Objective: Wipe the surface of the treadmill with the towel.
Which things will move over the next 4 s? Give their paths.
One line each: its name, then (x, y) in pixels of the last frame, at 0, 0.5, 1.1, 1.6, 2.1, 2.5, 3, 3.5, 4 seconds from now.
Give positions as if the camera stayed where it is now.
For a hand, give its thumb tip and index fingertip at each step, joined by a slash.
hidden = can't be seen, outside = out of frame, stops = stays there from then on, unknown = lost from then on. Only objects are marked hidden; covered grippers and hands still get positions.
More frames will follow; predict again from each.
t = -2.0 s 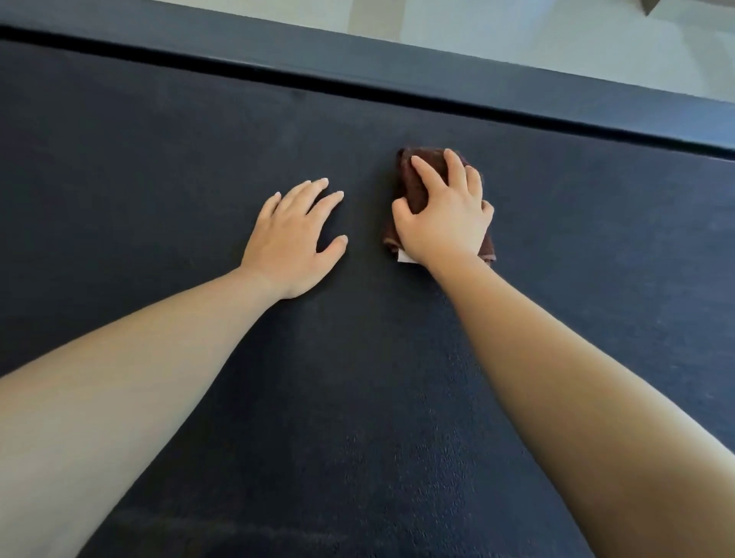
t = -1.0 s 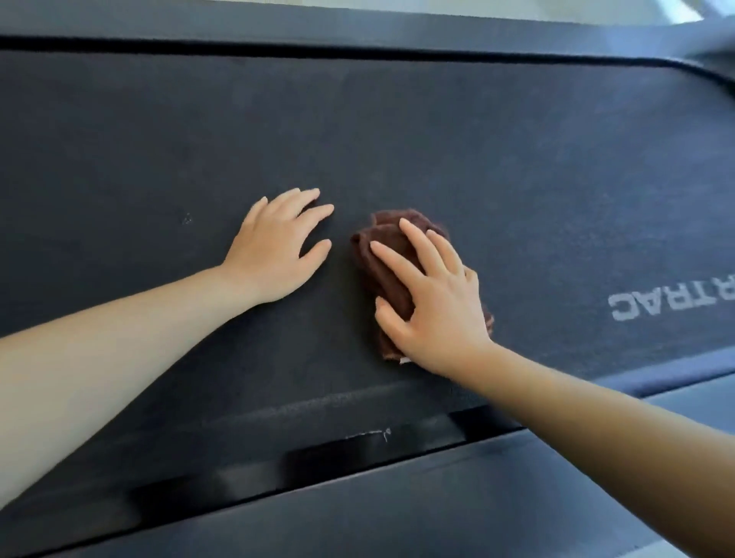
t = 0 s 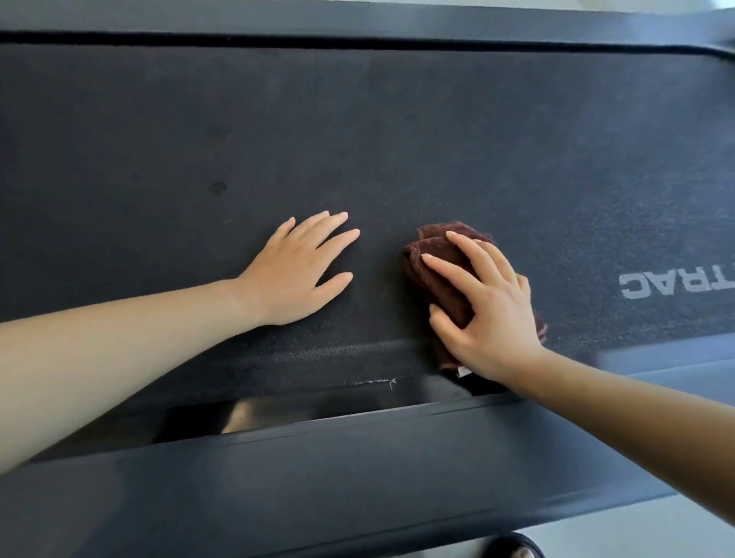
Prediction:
brown folded towel: (466, 297) (342, 252) (351, 235) (356, 197) (354, 99) (355, 61) (350, 115) (319, 187) (305, 87)
left hand: (348, 273)/(354, 229) (227, 287)/(226, 236) (256, 272)/(259, 226) (271, 185)/(265, 148) (284, 135)/(274, 101) (285, 134)/(276, 101) (281, 134)/(271, 104) (221, 188)/(221, 154) (216, 137)/(212, 107)
right hand: (432, 306)/(424, 256) (310, 261)/(296, 216) (325, 240)/(315, 196) (319, 194)/(318, 154) (324, 91)/(332, 60) (326, 54)/(336, 29) (317, 117)/(324, 80) (280, 189)/(280, 150) (273, 82)/(281, 51)

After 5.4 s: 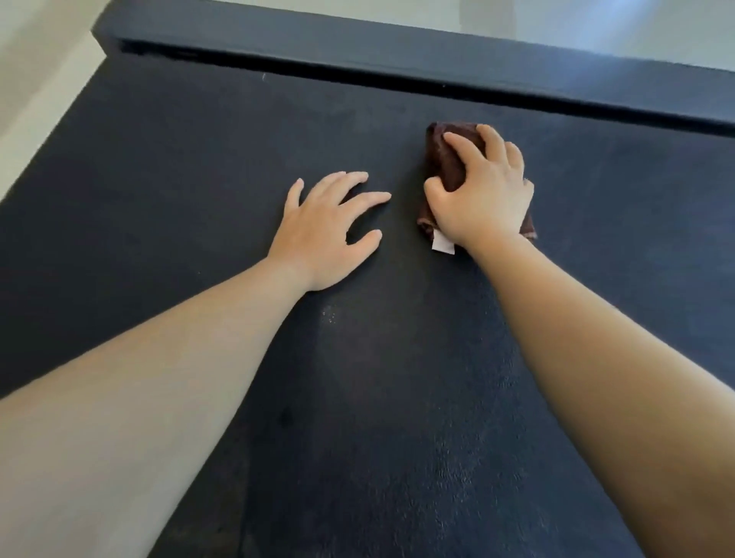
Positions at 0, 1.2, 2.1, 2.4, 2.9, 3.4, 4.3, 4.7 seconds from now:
brown folded towel: (471, 185) (369, 397) (311, 446) (314, 496) (318, 431) (272, 439) (275, 212) (288, 185)
left hand: (375, 229)/(386, 194) (273, 331)/(299, 285) (207, 385)/(234, 333) (212, 396)/(239, 340) (196, 399)/(221, 340) (160, 388)/(184, 324) (181, 188)/(190, 150) (181, 192)/(192, 153)
right hand: (434, 175)/(449, 134) (318, 391)/(342, 324) (255, 452)/(277, 372) (270, 506)/(282, 418) (264, 441)/(282, 363) (213, 442)/(232, 363) (233, 197)/(260, 154) (250, 168)/(284, 129)

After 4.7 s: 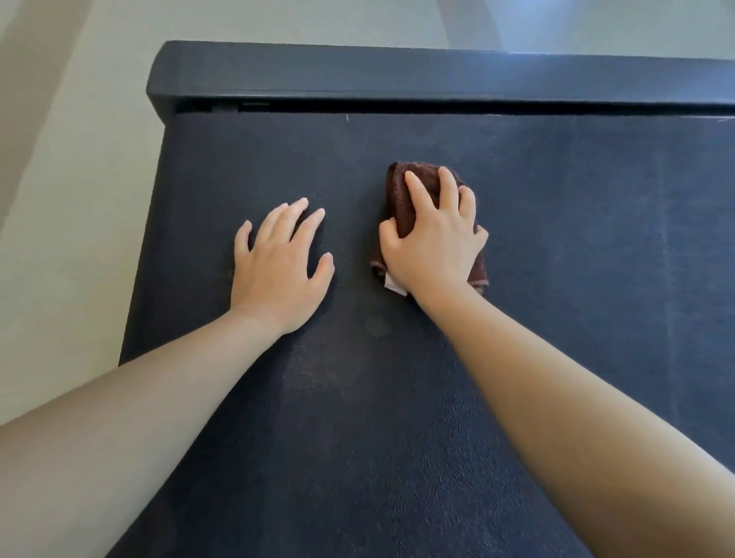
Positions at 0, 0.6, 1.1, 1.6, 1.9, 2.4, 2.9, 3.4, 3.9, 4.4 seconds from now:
brown folded towel: (427, 227) (412, 153) (409, 262) (366, 171) (363, 147) (364, 302) (304, 245) (287, 152) (292, 251) (238, 196)
left hand: (325, 253)/(319, 211) (325, 252)/(320, 211) (300, 261)/(303, 223) (286, 258)/(288, 219) (284, 256)/(287, 219) (258, 268)/(261, 233) (209, 271)/(193, 226) (211, 271)/(197, 229) (205, 271)/(192, 228) (174, 304)/(157, 260)
right hand: (389, 217)/(410, 174) (377, 153)/(393, 113) (367, 270)/(376, 223) (327, 167)/(339, 125) (326, 149)/(336, 108) (319, 315)/(330, 258) (260, 248)/(268, 197) (245, 152)/(253, 109) (252, 264)/(253, 211) (188, 199)/(189, 152)

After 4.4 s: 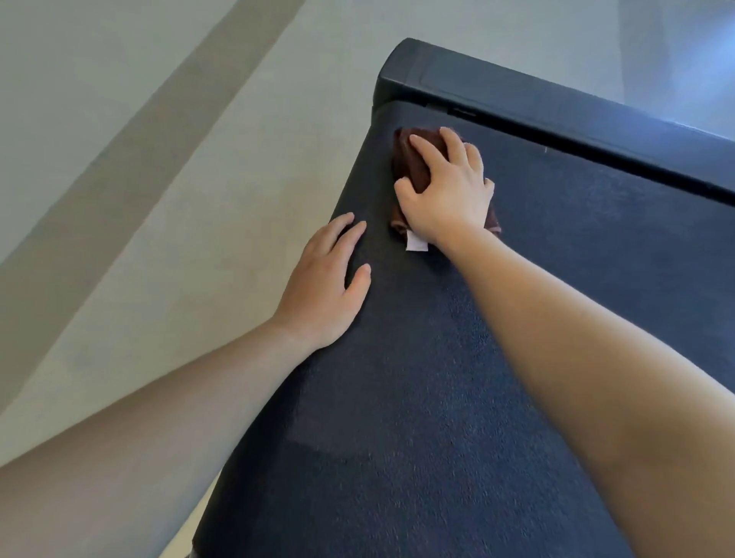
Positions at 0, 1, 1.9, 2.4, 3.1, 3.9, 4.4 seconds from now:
brown folded towel: (439, 186) (472, 144) (421, 373) (358, 318) (344, 482) (460, 552) (511, 544)
left hand: (365, 259)/(361, 216) (391, 233)/(380, 191) (316, 320)/(327, 278) (244, 489)/(255, 411) (235, 506)/(246, 435) (347, 527)/(374, 457) (393, 516)/(418, 449)
right hand: (402, 174)/(414, 135) (444, 133)/(460, 100) (373, 367)/(398, 306) (304, 306)/(331, 252) (289, 472)/(309, 398) (416, 538)/(442, 462) (473, 539)/(486, 462)

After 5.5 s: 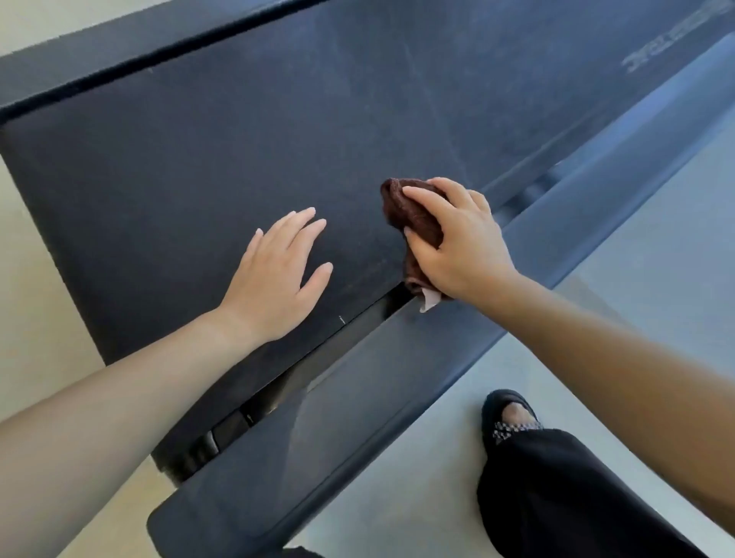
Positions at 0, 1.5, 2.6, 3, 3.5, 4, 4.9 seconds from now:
brown folded towel: (430, 236) outside hidden hidden hidden hidden hidden
left hand: (325, 263)/(322, 221) outside unknown
right hand: (410, 225)/(406, 187) outside unknown

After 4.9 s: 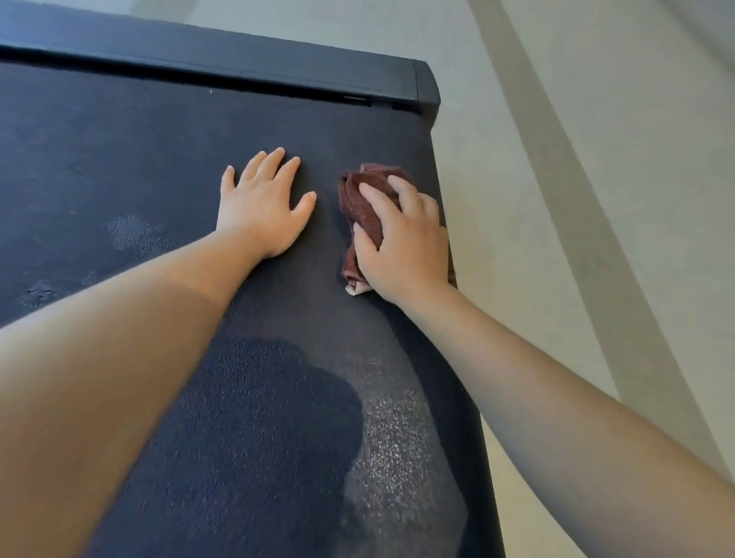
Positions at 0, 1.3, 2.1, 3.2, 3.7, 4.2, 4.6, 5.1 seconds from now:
brown folded towel: (388, 228) (360, 327) (305, 299) (294, 138) (287, 191) (249, 203) (256, 121) (247, 218)
left hand: (311, 191)/(292, 154) (267, 266)/(259, 218) (183, 305)/(176, 249) (205, 177)/(188, 136) (207, 180)/(192, 139) (162, 197)/(168, 159) stops
right hand: (358, 224)/(366, 184) (323, 324)/(331, 275) (262, 286)/(272, 242) (262, 123)/(275, 93) (253, 183)/(269, 146) (209, 192)/(226, 153) (221, 109)/(239, 78) (209, 209)/(232, 170)

